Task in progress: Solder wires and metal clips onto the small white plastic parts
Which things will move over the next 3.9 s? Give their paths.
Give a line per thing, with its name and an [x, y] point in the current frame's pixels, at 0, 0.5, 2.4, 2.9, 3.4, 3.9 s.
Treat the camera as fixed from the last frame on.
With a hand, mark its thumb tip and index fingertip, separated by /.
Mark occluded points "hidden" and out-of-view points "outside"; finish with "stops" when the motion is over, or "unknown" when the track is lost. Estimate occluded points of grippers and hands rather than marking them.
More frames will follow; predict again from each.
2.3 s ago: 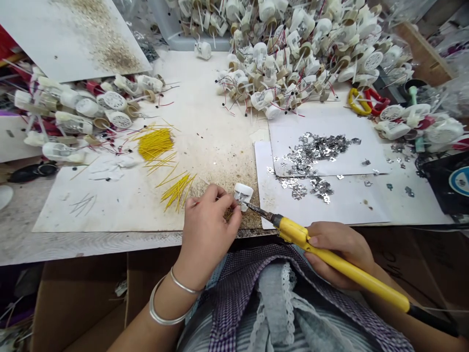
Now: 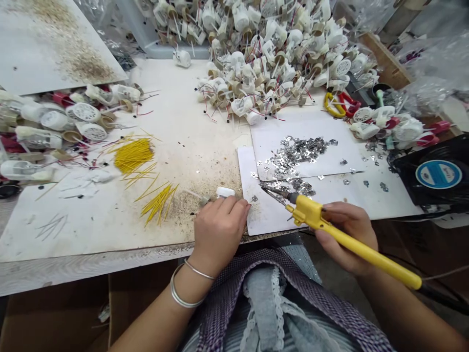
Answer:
yellow soldering iron: [341, 236] [325, 255] [286, 194] [283, 193] [275, 195] [335, 231]
left hand: [248, 207]/[245, 208] [243, 208]/[243, 214] [166, 196]/[169, 188] [210, 122]/[210, 127] [230, 192]/[232, 191] [246, 193]/[244, 197]
right hand: [317, 230]/[324, 212] [305, 251]/[301, 246] [274, 191]/[269, 182] [276, 191]/[266, 185] [266, 194]/[257, 185] [311, 226]/[315, 210]

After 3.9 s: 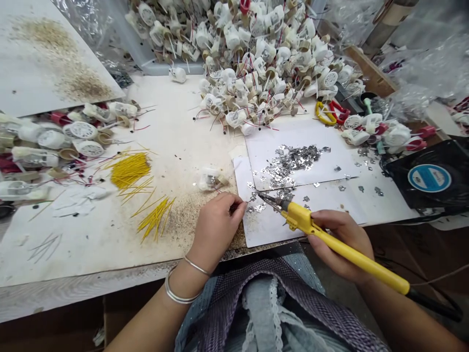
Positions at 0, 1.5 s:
yellow soldering iron: [333, 242] [241, 183]
small white plastic part with wires: [210, 181] [212, 192]
left hand: [244, 205]/[242, 208] [202, 196]/[202, 202]
right hand: [310, 237]/[312, 220] [228, 188]/[222, 176]

